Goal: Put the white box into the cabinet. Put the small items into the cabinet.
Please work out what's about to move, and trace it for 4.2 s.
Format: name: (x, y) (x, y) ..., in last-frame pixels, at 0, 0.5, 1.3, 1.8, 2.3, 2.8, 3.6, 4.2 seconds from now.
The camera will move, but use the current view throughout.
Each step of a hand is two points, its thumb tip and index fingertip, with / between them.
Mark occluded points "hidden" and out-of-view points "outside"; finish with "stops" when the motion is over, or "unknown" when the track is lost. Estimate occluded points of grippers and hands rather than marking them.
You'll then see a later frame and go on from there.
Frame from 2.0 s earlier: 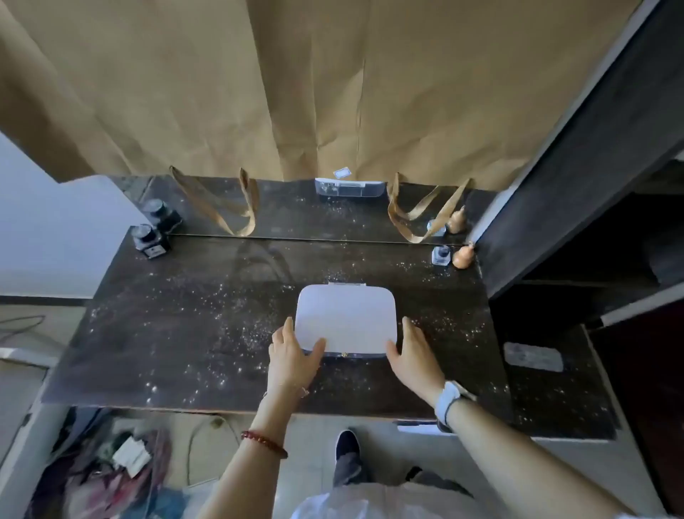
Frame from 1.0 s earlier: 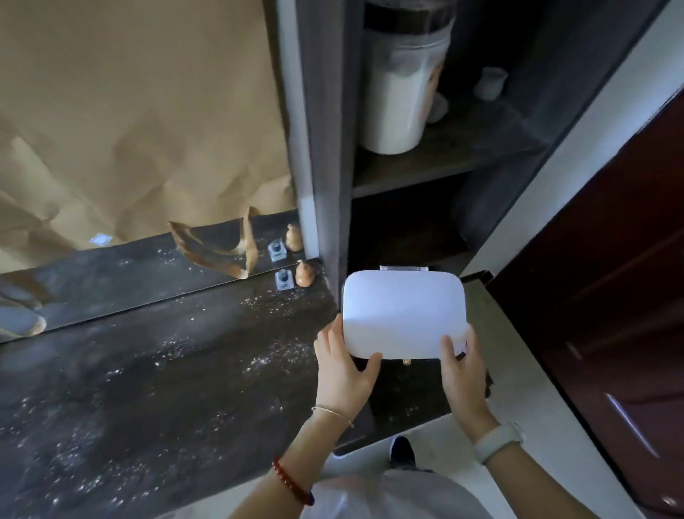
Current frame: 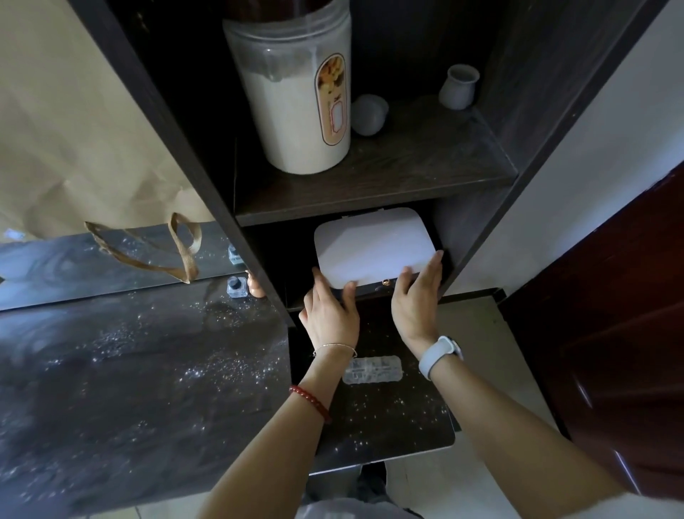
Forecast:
clear plastic compartment case: (373, 369) (373, 369) (374, 372) (395, 276) (382, 238) (371, 244) stops
small orange gourd: (254, 285) (254, 285) (254, 285) (254, 285) (254, 285) (254, 285) (235, 332) (341, 343)
small pale blue glass bottle: (236, 287) (236, 287) (236, 287) (236, 287) (236, 287) (236, 287) (263, 310) (293, 335)
left hand: (350, 279)/(312, 264) (336, 348)/(314, 307) (329, 353)/(315, 305) (329, 362)/(314, 310) (333, 344)/(314, 296) (208, 370)/(210, 351) (237, 299)/(247, 270) (293, 340)/(295, 318)
right hand: (405, 266)/(438, 247) (387, 387)/(387, 356) (386, 398)/(393, 371) (406, 304)/(420, 268) (391, 260)/(405, 230) (247, 360)/(235, 345) (231, 335)/(235, 316) (323, 352)/(339, 334)

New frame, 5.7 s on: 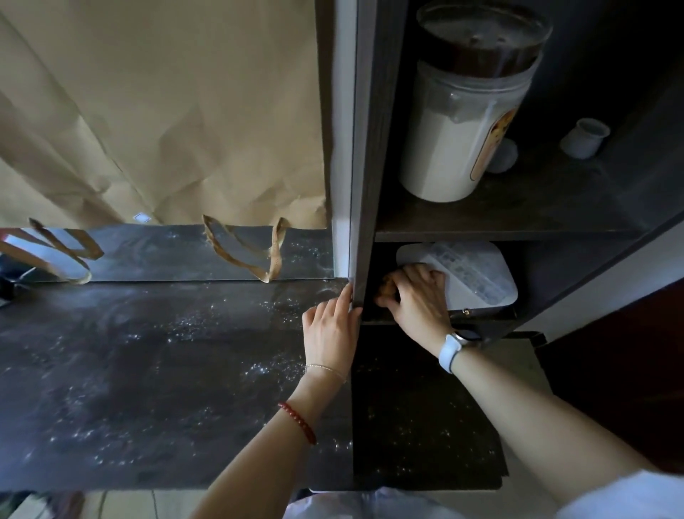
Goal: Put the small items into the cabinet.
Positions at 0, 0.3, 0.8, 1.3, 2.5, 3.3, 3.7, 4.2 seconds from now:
black ink bottle: outside outside outside outside (2, 331) (420, 367) (435, 273) (430, 271)
left hand: (355, 307)/(348, 292) (354, 308)/(347, 289) (225, 420)/(216, 393) outside outside (353, 312)/(346, 269) (367, 285)/(352, 242) (369, 290)/(355, 247)
right hand: (382, 304)/(391, 286) (380, 304)/(397, 269) (289, 415)/(288, 405) (29, 392)/(37, 374) outside (396, 371)/(430, 331) (418, 285)/(451, 254) (416, 292)/(457, 260)

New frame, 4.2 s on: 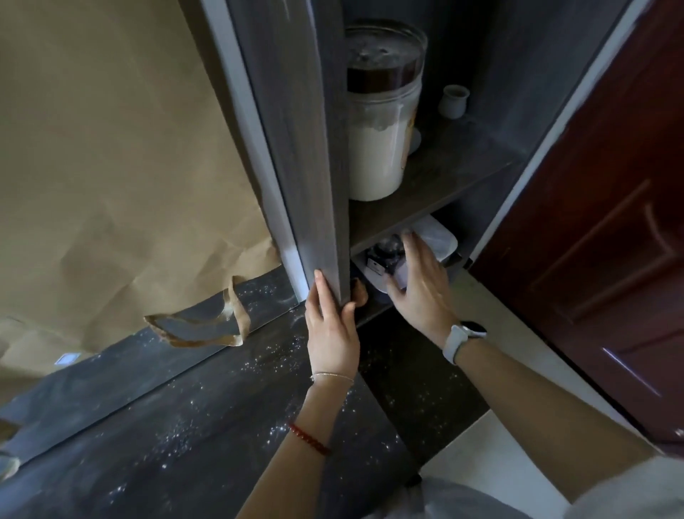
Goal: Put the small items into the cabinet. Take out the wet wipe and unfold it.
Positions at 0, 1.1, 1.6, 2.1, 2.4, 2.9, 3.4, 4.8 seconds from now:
left hand: (351, 297)/(316, 267) outside outside outside outside outside outside outside
right hand: (385, 277)/(403, 234) outside outside outside outside outside outside outside

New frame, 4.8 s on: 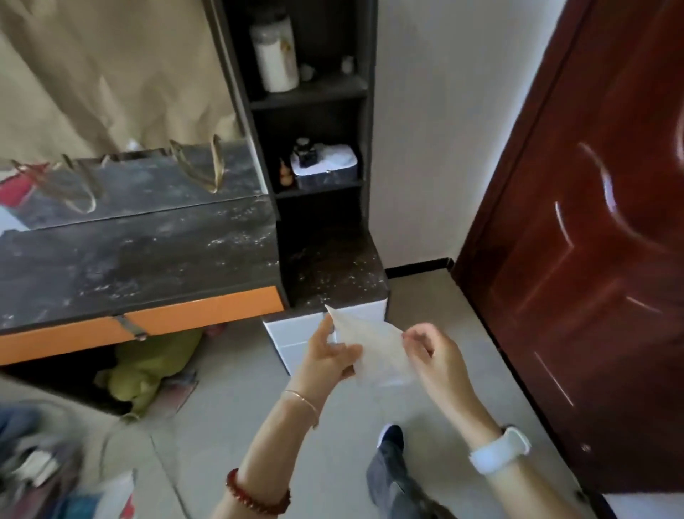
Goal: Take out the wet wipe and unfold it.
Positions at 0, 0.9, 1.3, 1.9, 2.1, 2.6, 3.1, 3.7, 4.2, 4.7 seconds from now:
white wet wipe: (372, 348) (326, 207) (321, 198) (310, 222) (312, 230) (316, 213) (311, 222) (310, 223) (315, 235) (324, 242)
left hand: (361, 344)/(353, 310) (321, 233)/(297, 226) (311, 190)/(315, 192) (293, 199)/(310, 209) (310, 230)/(297, 218) (300, 214)/(302, 202) (295, 221)/(296, 208) (320, 230)/(314, 205) (312, 226)/(322, 213) (305, 238)/(309, 237)
right hand: (401, 339)/(401, 334) (324, 190)/(323, 202) (332, 175)/(329, 180) (331, 206)/(329, 210) (337, 219)/(332, 200) (341, 211)/(333, 199) (336, 219)/(331, 213) (334, 220)/(337, 228) (317, 233)/(328, 239) (334, 242)/(334, 238)

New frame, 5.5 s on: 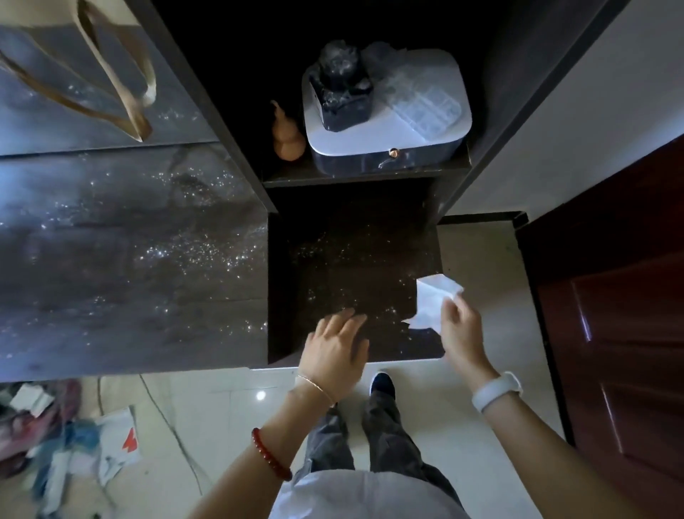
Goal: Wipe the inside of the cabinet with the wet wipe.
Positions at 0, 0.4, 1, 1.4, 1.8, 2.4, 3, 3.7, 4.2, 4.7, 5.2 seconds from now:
white wet wipe: (433, 301) (406, 328) (393, 322) (415, 329) (398, 343) (383, 269) (381, 213) (381, 191) (317, 190) (301, 253) (299, 272)
left hand: (367, 335)/(366, 309) (349, 344)/(330, 307) (351, 342)/(326, 312) (350, 342)/(326, 312) (349, 341)/(325, 314) (327, 341)/(316, 317) (331, 306)/(316, 287) (329, 307)/(316, 287) (328, 308)/(316, 286) (319, 338)/(307, 319) (321, 355)/(310, 336)
right hand: (446, 302)/(441, 313) (410, 337)/(399, 328) (394, 345)/(374, 326) (409, 344)/(403, 317) (394, 358)/(382, 333) (382, 285)/(373, 263) (364, 226)/(369, 207) (369, 205)/(373, 186) (313, 205)/(304, 181) (304, 274)/(295, 252) (307, 287)/(288, 264)

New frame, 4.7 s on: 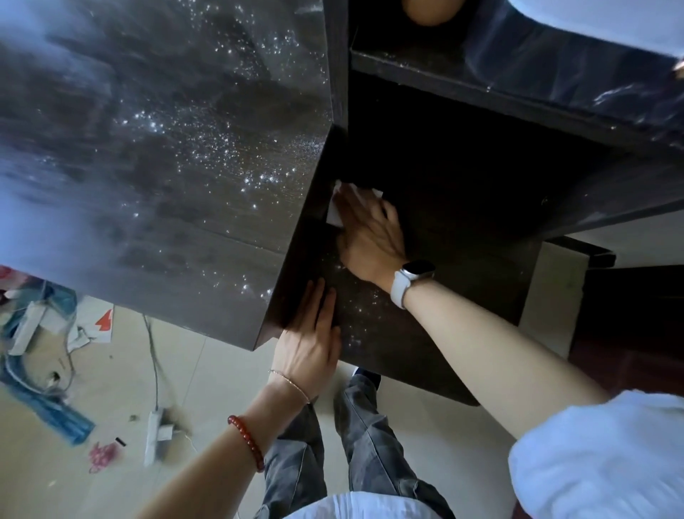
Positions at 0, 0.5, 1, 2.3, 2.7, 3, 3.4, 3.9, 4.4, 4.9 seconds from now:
white wet wipe: (351, 203) (338, 227) (323, 283) (394, 351) (490, 246) (446, 187) (449, 288) (528, 269) (511, 278) (401, 351)
left hand: (333, 322)/(326, 291) (328, 344)/(322, 312) (302, 361)/(307, 333) (327, 365)/(325, 333) (353, 327)/(339, 284) (350, 336)/(337, 296) (350, 329)/(339, 286) (352, 327)/(339, 280) (350, 326)/(338, 281) (327, 365)/(325, 334)
right hand: (344, 233)/(342, 199) (341, 251)/(329, 211) (333, 316)/(313, 286) (403, 384)/(377, 368) (463, 273)/(473, 240) (439, 222)/(445, 170) (465, 313)/(426, 281) (524, 299)/(525, 256) (514, 306)/(507, 261) (403, 385)/(374, 347)

